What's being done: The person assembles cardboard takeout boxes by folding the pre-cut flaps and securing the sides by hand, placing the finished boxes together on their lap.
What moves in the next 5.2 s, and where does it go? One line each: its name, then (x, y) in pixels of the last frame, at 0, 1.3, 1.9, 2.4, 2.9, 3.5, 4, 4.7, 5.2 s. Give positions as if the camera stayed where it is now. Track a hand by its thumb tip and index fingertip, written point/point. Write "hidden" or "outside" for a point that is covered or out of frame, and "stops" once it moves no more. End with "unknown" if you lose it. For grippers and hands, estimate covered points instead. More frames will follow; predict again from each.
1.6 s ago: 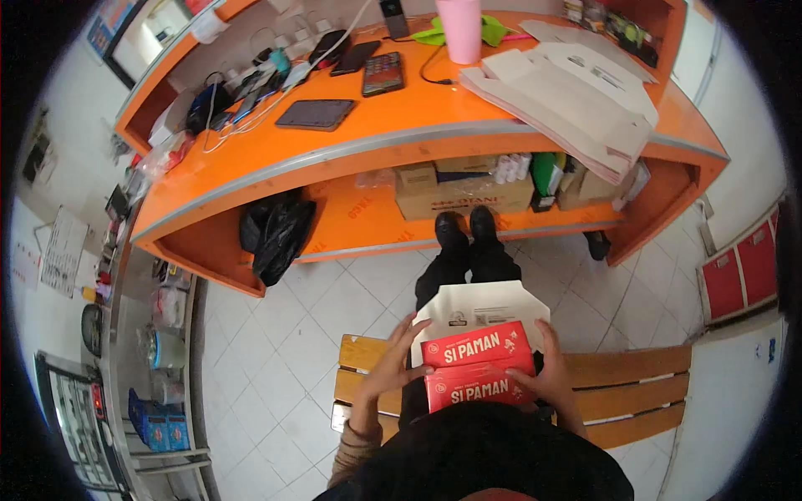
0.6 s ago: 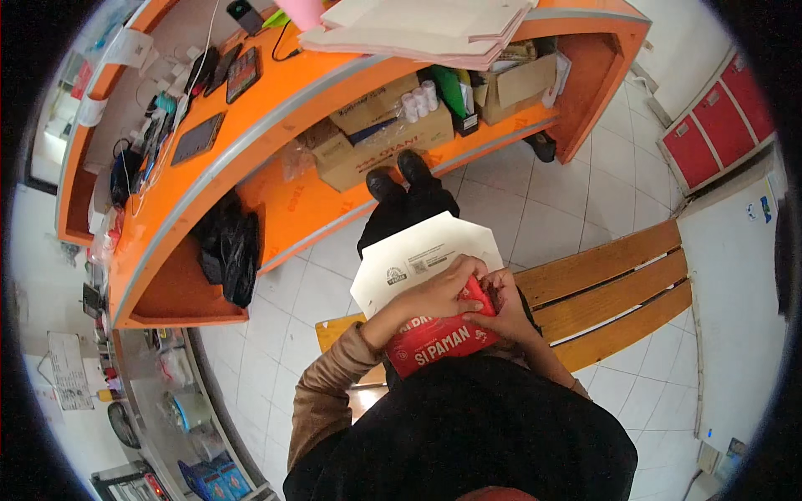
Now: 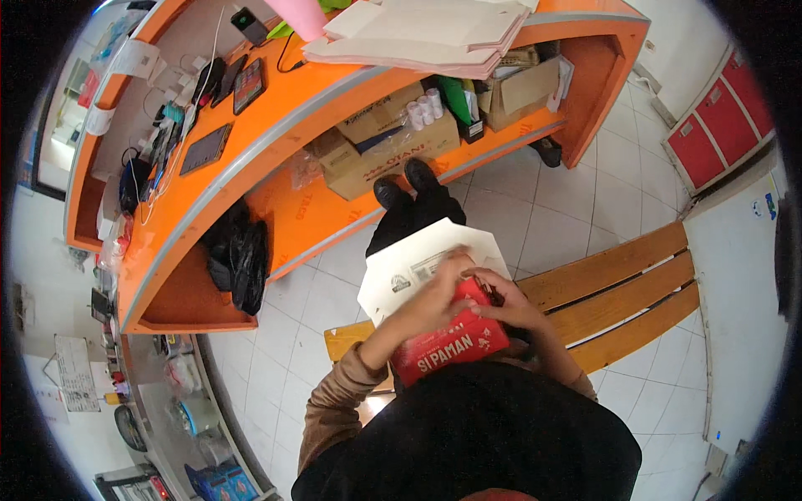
stack of nested red takeout boxes: (449, 351) (449, 327) (431, 308) (425, 315) (385, 369) stops
red and white takeout box: (439, 313) (435, 295) hidden hidden hidden hidden hidden hidden hidden
red and white takeout box: hidden (428, 15) (439, 9) (431, 8) (406, 6) (368, 284) (336, 245) (333, 255) (350, 259)
left hand: (466, 297)/(469, 265) (374, 313)/(389, 313) (359, 289)/(368, 286) (374, 275)/(382, 274) (361, 290)/(328, 274) (339, 325)/(340, 322) (347, 304)/(337, 305) (339, 307)/(307, 298) (378, 308)/(355, 290)
right hand: (474, 315)/(472, 274) (486, 258)/(482, 254) (497, 40)/(495, 39) unknown

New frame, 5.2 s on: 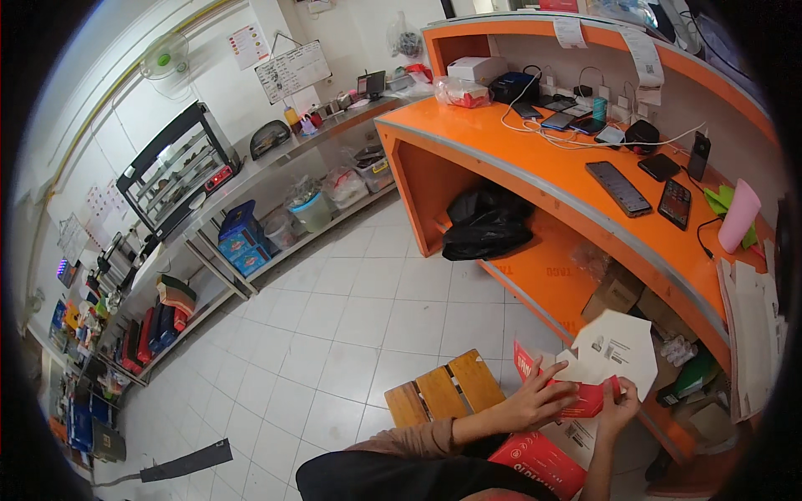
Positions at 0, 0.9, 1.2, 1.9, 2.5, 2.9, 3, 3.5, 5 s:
red and white takeout box: (586, 376) (571, 368) (599, 340) (622, 363) (598, 368) (584, 385) (575, 386) (594, 386) (580, 433)
left hand: (555, 417)/(575, 398) (530, 325)/(535, 321) (565, 384)/(569, 359) (592, 405)/(608, 370) (562, 388)/(579, 358) (553, 396)/(576, 370) (556, 395)/(573, 372) (564, 426)/(574, 396) (553, 420)/(556, 398)
right hand: (601, 386)/(610, 383) (596, 406)/(623, 378) (597, 411)/(618, 362) (636, 377)/(625, 355) (580, 399)/(592, 370) (579, 404)/(593, 382) (578, 405)/(588, 385) (583, 396)/(590, 375) (609, 471)/(607, 461)

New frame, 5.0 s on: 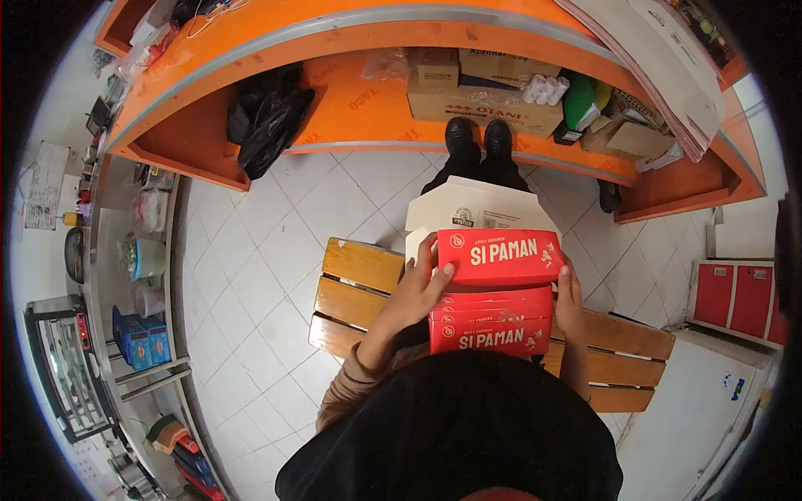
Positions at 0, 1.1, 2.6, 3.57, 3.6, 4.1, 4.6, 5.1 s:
stack of nested red takeout boxes: (491, 326) (491, 326) (491, 326) (485, 289) (487, 288) (558, 153) (684, 25) (682, 28)
red and white takeout box: (495, 250) (490, 265) (502, 276) (488, 255) (490, 253) hidden hidden hidden
left hand: (448, 263)/(436, 233) (434, 295)/(427, 292) (466, 291)/(472, 279) (422, 252)/(439, 258) (420, 252)/(439, 254) (309, 212)/(323, 199) outside outside
right hand: (565, 264)/(554, 250) (455, 284)/(431, 276) (542, 295)/(542, 279) (544, 274)/(536, 274) (545, 277)/(539, 276) (627, 328)/(657, 301) (693, 47)/(709, 55) unknown

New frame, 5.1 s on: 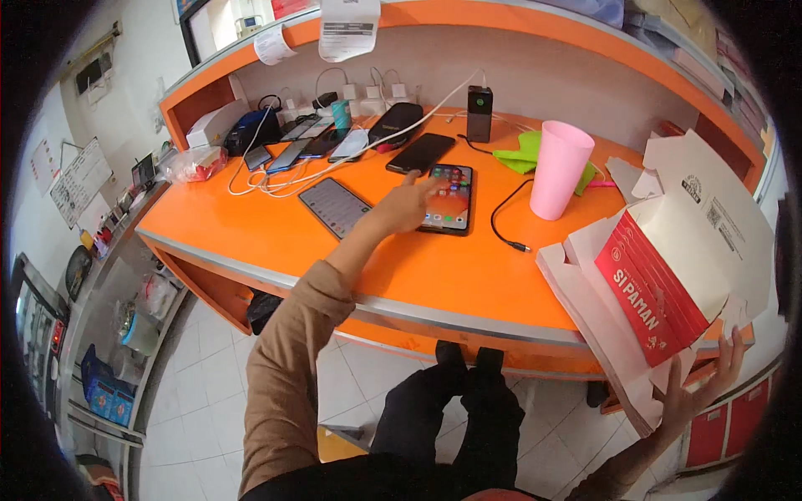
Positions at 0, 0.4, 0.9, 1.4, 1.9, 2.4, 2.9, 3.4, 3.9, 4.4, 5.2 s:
stack of nested red takeout boxes: (670, 269) (670, 269) (670, 269) (719, 252) (749, 350) outside outside stops
red and white takeout box: (635, 297) (635, 297) (635, 297) (635, 297) (635, 297) (645, 293) (648, 319) (623, 329) (614, 347) (629, 394) (618, 357)
left hand: (421, 207)/(440, 183) (432, 184)/(440, 177) (428, 179)/(430, 174) (428, 179)/(429, 173) (631, 424)/(656, 390) (645, 381)/(645, 370) (654, 292)/(650, 304) (558, 434)/(564, 436) (556, 439)/(552, 448) (552, 432)/(581, 425) (563, 451)/(587, 458)
right hand: (684, 351)/(721, 332) (683, 420)/(707, 408) (677, 400)/(705, 383) (721, 281)/(731, 277) unknown

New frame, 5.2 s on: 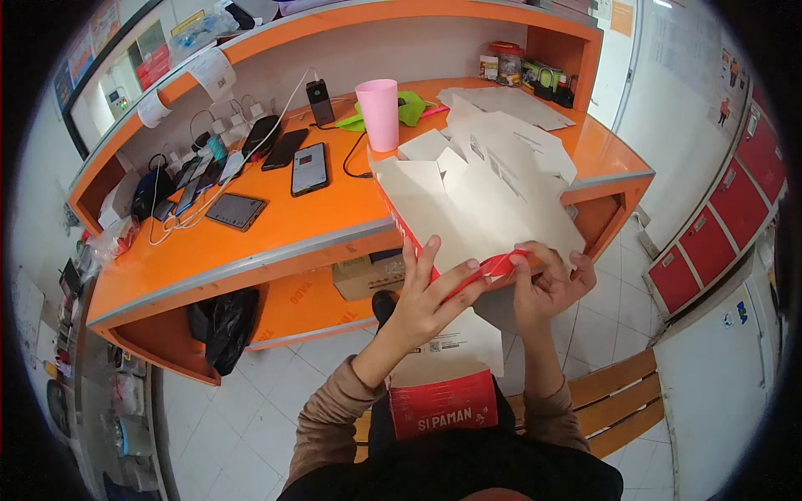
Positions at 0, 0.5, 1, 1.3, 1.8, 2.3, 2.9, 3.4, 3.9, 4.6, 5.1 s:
stack of nested red takeout boxes: (441, 395) (441, 395) (441, 395) (441, 395) (441, 395) (441, 395) (441, 395) (441, 395) (441, 395) (435, 422) (437, 427)
red and white takeout box: (476, 213) (465, 240) (522, 296) (506, 310) (485, 309) (441, 298) (415, 314) (439, 343) (446, 374) (446, 384) (449, 394)
left hand: (466, 295)/(484, 286) (402, 271)/(368, 238) (474, 380)/(443, 340) (478, 440)/(490, 415) (470, 394)/(455, 341) (398, 358)/(387, 319) (408, 382)/(387, 364) (379, 343)/(396, 346) (398, 384)/(392, 371) (402, 415)/(395, 412) (401, 421)/(393, 420)
right hand: (510, 262)/(522, 252) (498, 314)/(520, 302) (514, 357)/(533, 308) (527, 365)/(525, 310) (475, 366)/(457, 328) (414, 398)/(414, 336) (384, 376)/(381, 341) (491, 341)/(474, 351) (490, 368)/(490, 364) (410, 403)/(397, 396) (415, 414)/(400, 401)

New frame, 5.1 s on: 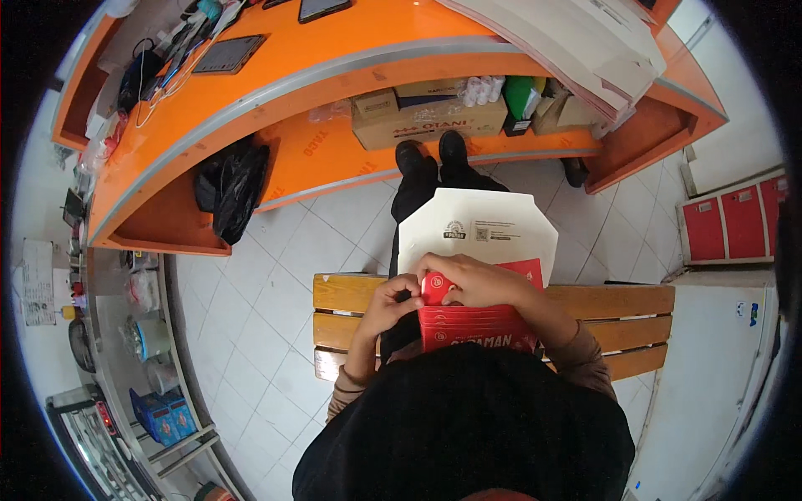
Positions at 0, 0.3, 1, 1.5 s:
left hand: (424, 301)/(416, 299) (411, 293)/(409, 290) (523, 279)/(537, 267) (436, 291)/(445, 274)
right hand: (444, 297)/(429, 279) (456, 298)/(432, 271) (512, 308)/(537, 279) (523, 294)/(523, 269)

